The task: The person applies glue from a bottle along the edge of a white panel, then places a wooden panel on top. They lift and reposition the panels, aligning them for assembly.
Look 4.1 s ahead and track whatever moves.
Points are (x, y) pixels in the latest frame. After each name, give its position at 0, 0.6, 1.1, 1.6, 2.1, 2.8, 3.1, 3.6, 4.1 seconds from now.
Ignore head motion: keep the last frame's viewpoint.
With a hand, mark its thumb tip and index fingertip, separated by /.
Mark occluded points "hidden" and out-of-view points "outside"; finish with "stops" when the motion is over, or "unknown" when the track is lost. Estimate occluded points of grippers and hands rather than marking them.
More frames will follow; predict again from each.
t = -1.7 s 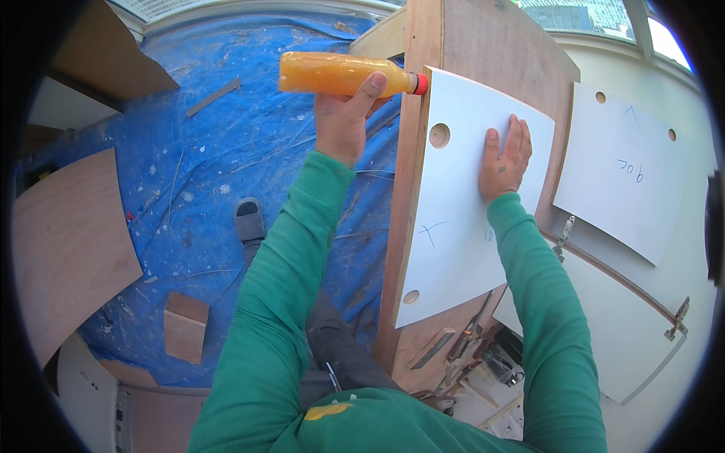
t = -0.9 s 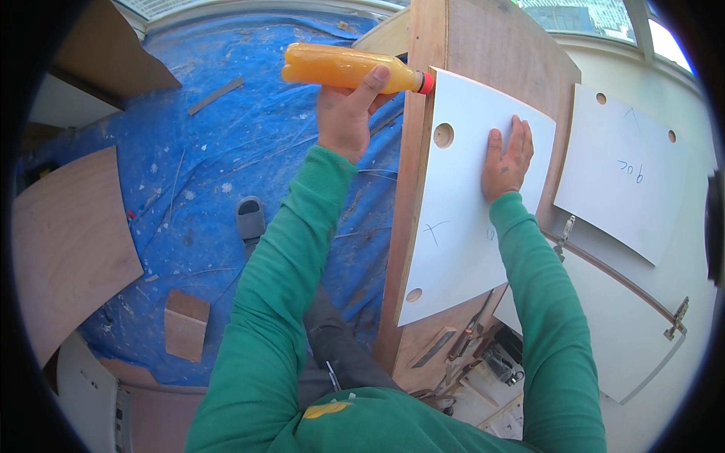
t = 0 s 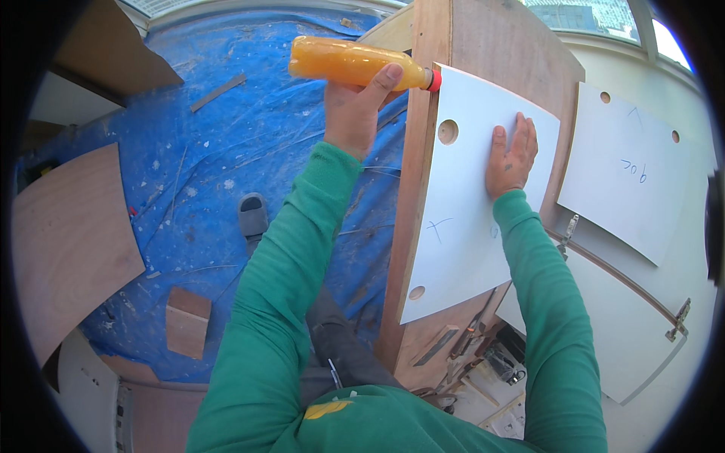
plastic bottle of amber glue with red cap: (360, 65) (355, 94) (355, 80) (353, 180) (353, 100) (351, 171) (351, 231) (349, 271) (327, 280)
left hand: (395, 66)/(386, 54) (390, 101)/(376, 83) (390, 80)/(383, 68) (383, 188)/(368, 159) (392, 108)/(378, 85) (383, 180)/(367, 155) (379, 236)/(365, 209) (372, 283)/(360, 255) (339, 287)/(340, 268)

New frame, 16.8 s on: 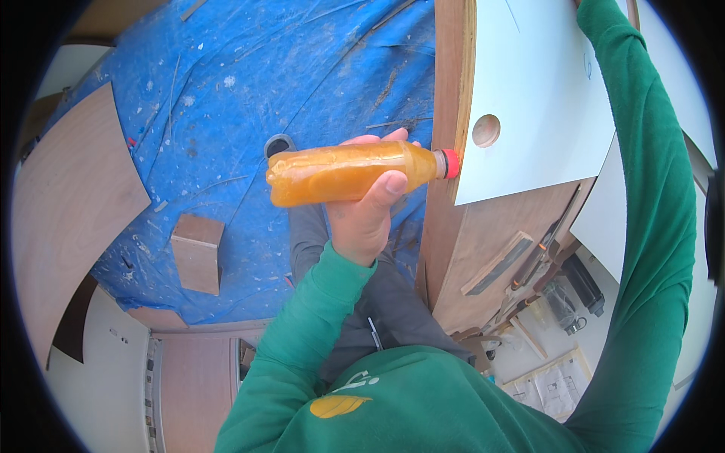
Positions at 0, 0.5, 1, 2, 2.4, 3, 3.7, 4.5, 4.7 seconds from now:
plastic bottle of amber glue with red cap: (357, 171) (351, 135) (331, 85) (350, 77) (350, 137) (352, 121) (352, 129) (346, 69) (342, 37)
left hand: (401, 168)/(370, 127) (407, 137)/(374, 97) (332, 69)/(360, 53) (375, 62)/(369, 41) (386, 133)/(364, 92) (388, 116)/(372, 80) (408, 128)/(376, 84) (399, 63)/(372, 34) (398, 36)/(375, 9)

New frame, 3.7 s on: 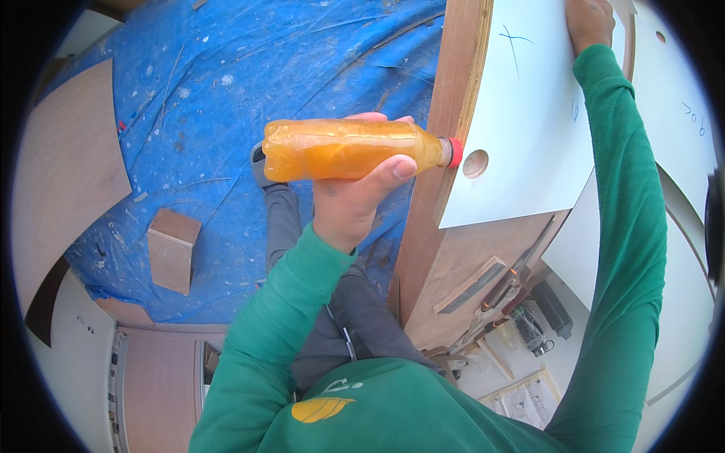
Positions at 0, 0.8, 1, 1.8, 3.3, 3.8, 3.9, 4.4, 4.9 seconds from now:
plastic bottle of amber glue with red cap: (356, 149) (358, 92) (359, 61) (355, 159) (364, 27) (361, 68) (357, 97) (361, 50) (362, 37)
left hand: (408, 155)/(382, 110) (408, 95)/(386, 62) (411, 70)/(393, 39) (409, 164)/(380, 117) (385, 9)/(391, 8) (401, 65)/(393, 43) (399, 96)/(386, 67) (402, 48)/(399, 34) (409, 30)/(409, 25)

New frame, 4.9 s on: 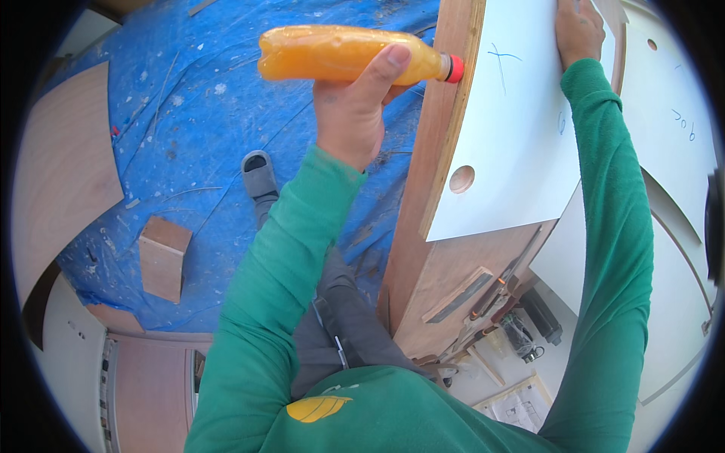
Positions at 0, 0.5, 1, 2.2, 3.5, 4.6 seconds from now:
plastic bottle of amber glue with red cap: (356, 57) (352, 96) (354, 80) (361, 12) (355, 67) (311, 227)
left hand: (401, 51)/(401, 44) (392, 90)/(385, 69) (407, 81)/(392, 55) (425, 9)/outside (408, 60)/(393, 38) (335, 233)/(325, 208)

